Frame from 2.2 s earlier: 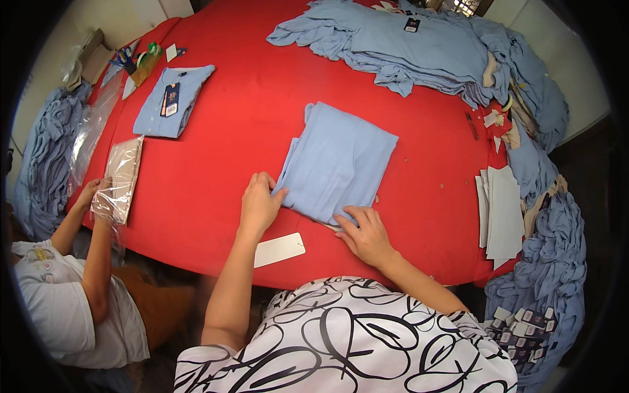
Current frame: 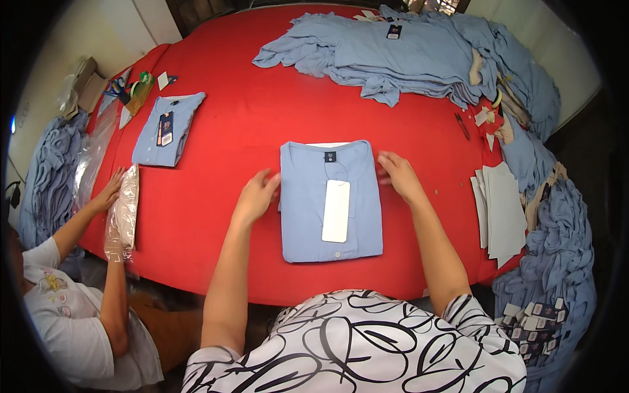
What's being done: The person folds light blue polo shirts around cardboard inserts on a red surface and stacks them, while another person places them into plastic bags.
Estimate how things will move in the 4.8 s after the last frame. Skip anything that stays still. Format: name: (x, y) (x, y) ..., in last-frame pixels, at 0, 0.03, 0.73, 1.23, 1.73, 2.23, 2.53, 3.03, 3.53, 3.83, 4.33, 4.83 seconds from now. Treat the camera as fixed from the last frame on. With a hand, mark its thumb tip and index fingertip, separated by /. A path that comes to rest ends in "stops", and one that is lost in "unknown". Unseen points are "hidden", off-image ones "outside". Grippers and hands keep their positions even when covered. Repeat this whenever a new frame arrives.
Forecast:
light blue shirt with white tag: (330, 203) (330, 203) (326, 212) (231, 123) (219, 129) (213, 118) stops
light blue shirt with navy tag: (391, 48) (391, 48) (391, 48) (391, 48) (385, 50) (351, 175) (331, 227) (338, 253) (350, 274) (383, 175) (389, 172) (378, 202)
left hand: (278, 185)/(268, 179) (280, 173)/(272, 169) (291, 168)/(296, 156) (205, 82)/(213, 75) (195, 91)/(195, 85) (314, 152)/(307, 140) (192, 207)/(203, 186) (227, 265)/(217, 253) (81, 151)/(79, 124) (335, 150)/(319, 120) (372, 217)/(355, 219) (281, 266)/(274, 263)
right hand: (377, 168)/(379, 163) (373, 160)/(375, 154) (363, 168)/(364, 157) (264, 88)/(266, 77) (363, 64)/(371, 62) (336, 166)/(336, 150) (400, 234)/(409, 218) (335, 184)/(326, 175) (540, 167)/(534, 154) (442, 172)/(448, 156) (403, 257)/(412, 252) (465, 265)/(467, 258)

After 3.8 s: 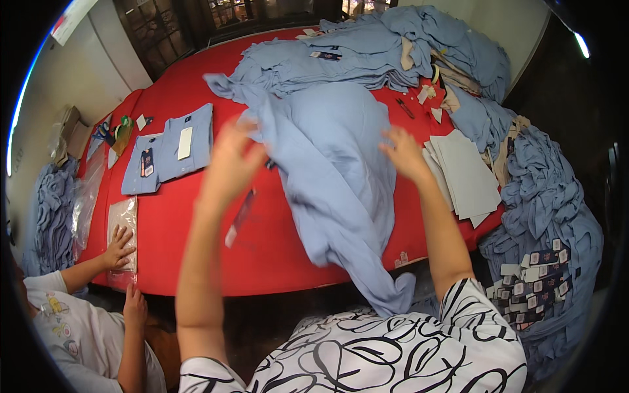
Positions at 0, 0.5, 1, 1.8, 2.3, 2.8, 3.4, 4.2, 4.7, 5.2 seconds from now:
light blue shirt with navy tag: (329, 162) (339, 160) (329, 187) (325, 182) (326, 188) (324, 212) (317, 204) (312, 185) (301, 187) (302, 200)
small thread snips: (405, 108) (405, 108) (405, 108) (405, 108) (405, 108) (405, 108) (405, 108) (405, 108) (418, 103) (418, 106)
left hand: (267, 142)/(254, 123) (328, 202)/(315, 208) (252, 258)/(248, 259) (205, 241)/(208, 241) (222, 266)/(215, 253) (221, 294)/(208, 273) (224, 248)/(217, 252) (205, 150)/(202, 152) (205, 145)/(200, 144) (215, 171)/(208, 169)
right hand: (383, 147)/(388, 132) (369, 235)/(377, 230) (436, 231)/(437, 225) (419, 222)/(417, 201) (415, 244)/(419, 235) (457, 252)/(455, 245) (410, 217)/(421, 199) (387, 118)/(389, 110) (420, 103)/(422, 98) (377, 120)/(383, 108)

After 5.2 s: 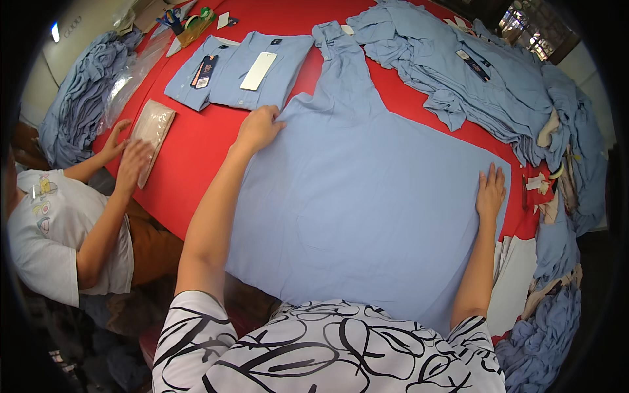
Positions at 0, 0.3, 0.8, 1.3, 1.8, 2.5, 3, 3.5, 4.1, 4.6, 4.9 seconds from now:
light blue shirt with navy tag: (359, 206) (359, 207) (364, 207) (381, 230) (349, 225) (366, 210) (345, 227) (354, 223) (339, 234) (364, 229) (364, 239)
cardboard insert sheet: (515, 283) (515, 283) (515, 283) (513, 285) (517, 276) (295, 204) (289, 194) (292, 195) (293, 205) (234, 201) (241, 185)
left hand: (282, 123)/(276, 115) (269, 117)/(257, 112) (229, 189)/(214, 181) (222, 219)/(217, 218) (225, 222)/(220, 216) (225, 216)/(221, 215) (215, 215)/(214, 212) (296, 194)/(276, 166) (291, 199)/(271, 171) (266, 187)/(269, 162) (269, 190)/(279, 177)
right hand: (482, 175)/(493, 165) (477, 213)/(492, 200) (457, 289)/(473, 280) (493, 283)/(510, 283) (502, 285)/(504, 282) (331, 162)/(318, 146) (320, 157)/(306, 143) (315, 158)/(304, 144) (307, 123)/(303, 115) (272, 259)/(270, 240) (450, 187)/(451, 167)

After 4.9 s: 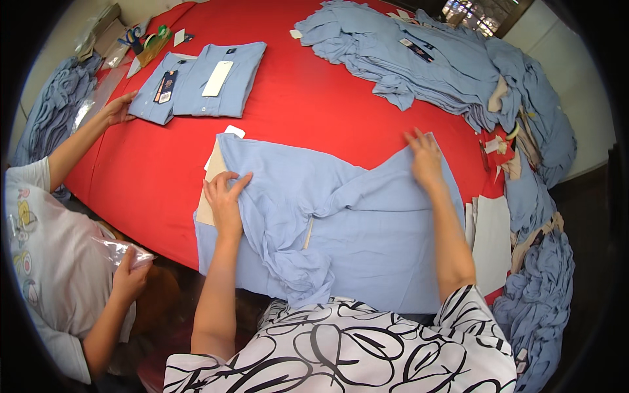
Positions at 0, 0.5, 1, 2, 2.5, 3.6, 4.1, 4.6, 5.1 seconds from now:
light blue shirt with navy tag: (334, 221) (342, 230) (334, 229) (325, 236) (320, 235) (306, 217) (337, 203) (345, 208) (325, 199)
cardboard insert sheet: (209, 192) (210, 188) (209, 182) (254, 227) (250, 228) (206, 185) stops
left hand: (236, 192)/(244, 179) (237, 197)/(238, 188) (243, 208)/(242, 184) (247, 218)/(239, 192) (248, 219)/(239, 201) (233, 182)/(239, 185) (232, 186)/(231, 171) (222, 186)/(222, 175) (236, 186)/(232, 173)
right hand: (406, 160)/(402, 141) (459, 237)/(465, 218) (430, 199)/(441, 185) (374, 189)/(376, 176) (380, 195)/(383, 194) (327, 172)/(332, 163) (425, 275)/(428, 271) (428, 214)/(441, 203) (328, 225)/(323, 201)

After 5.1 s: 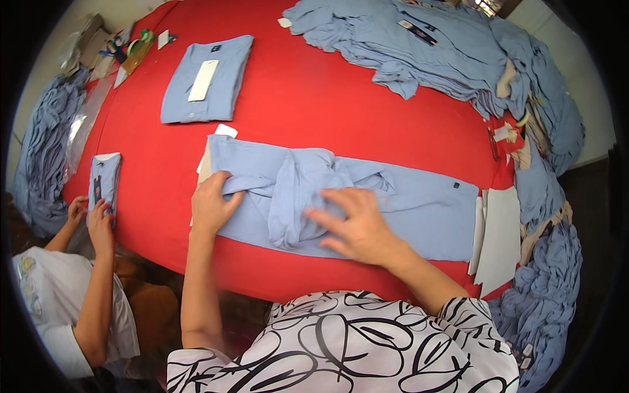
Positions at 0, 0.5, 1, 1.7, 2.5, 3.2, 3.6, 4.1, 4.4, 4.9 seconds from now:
light blue shirt with navy tag: (329, 201) (326, 200) (320, 198) (330, 204) (339, 204) (349, 202) (347, 202) (314, 194) (277, 203) (254, 190)
left hand: (233, 190)/(228, 176) (238, 167)/(233, 168) (241, 163)/(232, 167) (233, 161)/(228, 160) (230, 168)/(228, 162) (345, 228)/(344, 194) (348, 226)/(346, 192) (321, 223)/(326, 208) (373, 216)/(366, 193) (208, 177)/(200, 173)
right hand: (333, 230)/(326, 206) (352, 80)/(360, 72) (366, 208)/(363, 196) (359, 226)/(335, 228) (349, 221)/(350, 197) (459, 227)/(474, 225) (461, 222)/(470, 216) (414, 216)/(433, 208) (358, 250)/(363, 228) (330, 230)/(329, 205)

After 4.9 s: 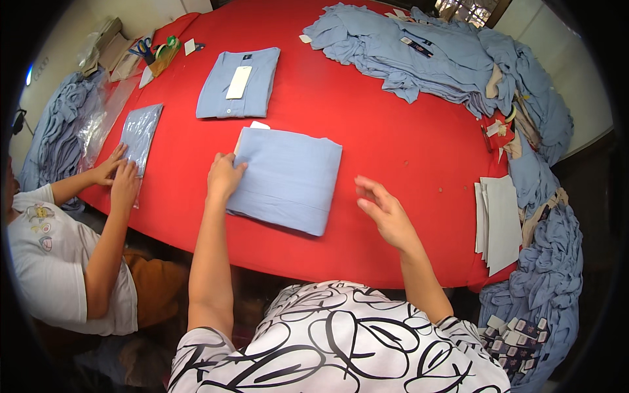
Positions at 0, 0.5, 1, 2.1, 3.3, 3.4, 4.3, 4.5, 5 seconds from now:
light blue shirt with navy tag: (285, 180) (353, 193) (356, 188) (353, 205) (351, 206) (352, 206) (253, 91) stops
cardboard insert sheet: (239, 142) (345, 254) (335, 239) (354, 150) (353, 156) (355, 157) (253, 61) (254, 61) (258, 60)
left hand: (244, 165)/(235, 163) (320, 225)/(314, 229) (312, 220)/(300, 206) (320, 147)/(321, 142) (319, 162)/(311, 139) (319, 162)/(317, 143) (228, 62)/(233, 57) (227, 62)/(230, 59) (230, 58)/(228, 60)
right hand: (361, 201)/(358, 183) (327, 200)/(334, 170) (374, 257)/(369, 240) (389, 148)/(383, 149) (382, 162)/(391, 155) (384, 164)/(392, 159) (276, 56)/(270, 55) (271, 60)/(270, 56) (232, 99)/(244, 79)

